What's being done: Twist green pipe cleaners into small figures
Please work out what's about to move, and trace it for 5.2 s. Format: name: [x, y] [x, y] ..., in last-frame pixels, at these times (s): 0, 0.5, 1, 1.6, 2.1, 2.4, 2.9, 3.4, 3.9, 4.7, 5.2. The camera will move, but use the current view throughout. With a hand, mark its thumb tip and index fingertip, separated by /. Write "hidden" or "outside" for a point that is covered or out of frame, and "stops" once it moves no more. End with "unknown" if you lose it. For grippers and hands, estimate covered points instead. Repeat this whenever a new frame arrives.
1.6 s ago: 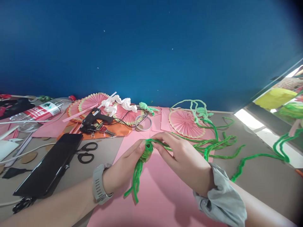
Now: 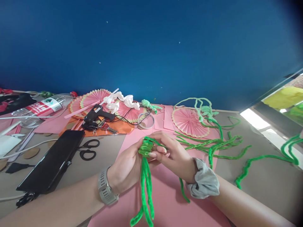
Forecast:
coiled green pipe cleaner figure: [146, 148] [148, 148] [146, 149] [147, 150] [147, 154] [149, 151] [150, 152] [143, 142] [147, 147] [142, 147] [152, 159]
left hand: [149, 140]/[161, 144] [148, 141]/[161, 140] [146, 142]/[152, 153] [150, 143]/[153, 149] unknown
right hand: [150, 152]/[147, 139] [149, 149]/[147, 142] [150, 155]/[144, 144] [143, 163]/[144, 142] [146, 161]/[144, 148] [148, 156]/[147, 143] [148, 156]/[147, 146] [156, 143]/[150, 134] [160, 150]/[149, 148] [157, 153]/[147, 146] [157, 148]/[160, 155]

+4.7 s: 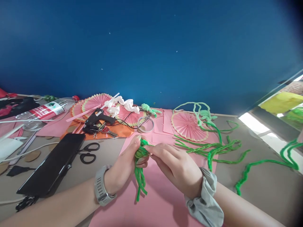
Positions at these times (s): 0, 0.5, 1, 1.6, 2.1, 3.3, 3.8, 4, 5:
coiled green pipe cleaner figure: [142, 151] [151, 162] [151, 164] [149, 163] [145, 149] [142, 164] [142, 166] [141, 163] [138, 161]
left hand: [140, 138]/[144, 150] [154, 158]/[154, 164] [159, 166]/[157, 160] [157, 163]/[156, 162] [151, 150]/[147, 152] [138, 162]/[146, 158] [146, 167]/[149, 162] [141, 164]/[144, 157] [132, 162]/[139, 155]
right hand: [156, 157]/[146, 150] [157, 152]/[159, 159] [157, 154]/[155, 158] [158, 157]/[151, 163] [164, 153]/[157, 153] [168, 152]/[158, 149] [164, 148]/[154, 133] [161, 152]/[155, 161] [148, 162]/[148, 169]

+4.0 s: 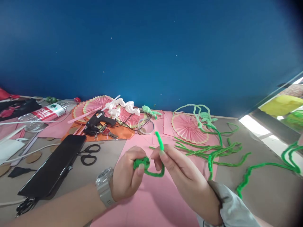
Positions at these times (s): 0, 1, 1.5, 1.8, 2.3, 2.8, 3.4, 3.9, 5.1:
coiled green pipe cleaner figure: [142, 165] [139, 163] [140, 168] [141, 170] [143, 173] [142, 164] [143, 163] [145, 167] [153, 175]
left hand: [142, 166]/[145, 159] [133, 164]/[140, 157] [144, 172]/[148, 161] [147, 175]/[148, 166] [150, 176]/[147, 172] [146, 168]/[148, 160] [149, 165]/[150, 159] [149, 172]/[150, 160] [159, 180]/[159, 172]
right hand: [162, 154]/[155, 163] [149, 164]/[149, 171] [153, 166]/[154, 172] [152, 173]/[161, 183] [152, 172]/[155, 178] [158, 165]/[150, 165] [161, 162]/[153, 164] [158, 168]/[152, 173] [157, 173]/[164, 174]

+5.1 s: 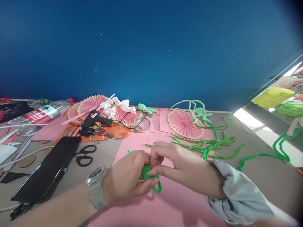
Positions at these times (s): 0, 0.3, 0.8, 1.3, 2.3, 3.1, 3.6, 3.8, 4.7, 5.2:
coiled green pipe cleaner figure: [147, 172] [145, 169] [136, 165] [139, 166] [133, 169] [135, 168] [136, 167] [139, 176] [147, 169] [143, 171]
left hand: [153, 177]/[153, 169] [151, 173]/[150, 167] [140, 169]/[141, 155] [144, 172]/[145, 157] [137, 179]/[140, 161] [140, 175]/[144, 161] [141, 173]/[144, 160] [145, 183]/[146, 168] [151, 170]/[145, 170] [149, 156]/[146, 171]
right hand: [150, 169]/[157, 170] [148, 162]/[156, 165] [149, 163]/[159, 174] [155, 165]/[148, 165] [150, 172]/[153, 174] [155, 171]/[152, 180] [155, 173]/[147, 175] [153, 173]/[149, 178] [154, 162]/[159, 168] [162, 127]/[164, 138]

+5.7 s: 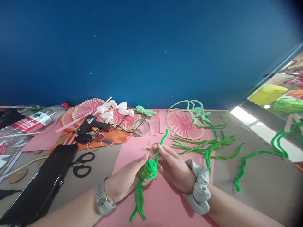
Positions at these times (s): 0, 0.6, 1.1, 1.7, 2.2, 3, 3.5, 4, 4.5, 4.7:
coiled green pipe cleaner figure: [149, 170] [150, 161] [149, 162] [144, 164] [144, 170] [142, 178] [142, 175] [144, 174] [145, 165] [149, 169]
left hand: [148, 154]/[158, 167] [150, 158]/[155, 151] [148, 157]/[156, 158] [143, 163]/[149, 158] [145, 174]/[150, 162] [142, 186]/[144, 171] [143, 181]/[146, 167] [143, 182]/[146, 165] [145, 169]/[149, 167] [147, 172]/[151, 170]
right hand: [160, 147]/[154, 149] [159, 148]/[161, 153] [163, 155]/[160, 153] [159, 160]/[157, 162] [161, 169]/[157, 170] [158, 166]/[158, 172] [152, 173]/[154, 181] [153, 169]/[153, 173] [155, 162]/[149, 163] [153, 161]/[152, 168]

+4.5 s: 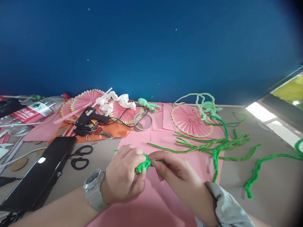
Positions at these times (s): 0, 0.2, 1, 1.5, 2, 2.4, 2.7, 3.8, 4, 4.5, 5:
coiled green pipe cleaner figure: [143, 164] [147, 169] [143, 179] [141, 180] [141, 177] [142, 179] [141, 179] [147, 190] [142, 181] [148, 176] [149, 182]
left hand: [143, 169]/[147, 167] [145, 172]/[149, 170] [144, 187]/[147, 178] [144, 190]/[143, 176] [144, 187]/[144, 172] [146, 188]/[146, 174] [143, 187]/[143, 171] [153, 206]/[150, 186] [146, 187]/[147, 171] [147, 177]/[154, 171] [151, 174]/[153, 177]
right hand: [154, 161]/[147, 162] [152, 161]/[151, 168] [154, 172]/[153, 174] [156, 173]/[154, 176] [152, 170]/[151, 170] [159, 174]/[153, 180] [159, 178]/[153, 183] [160, 184]/[158, 189] [158, 181]/[152, 177] [155, 165]/[157, 169] [174, 143]/[172, 153]

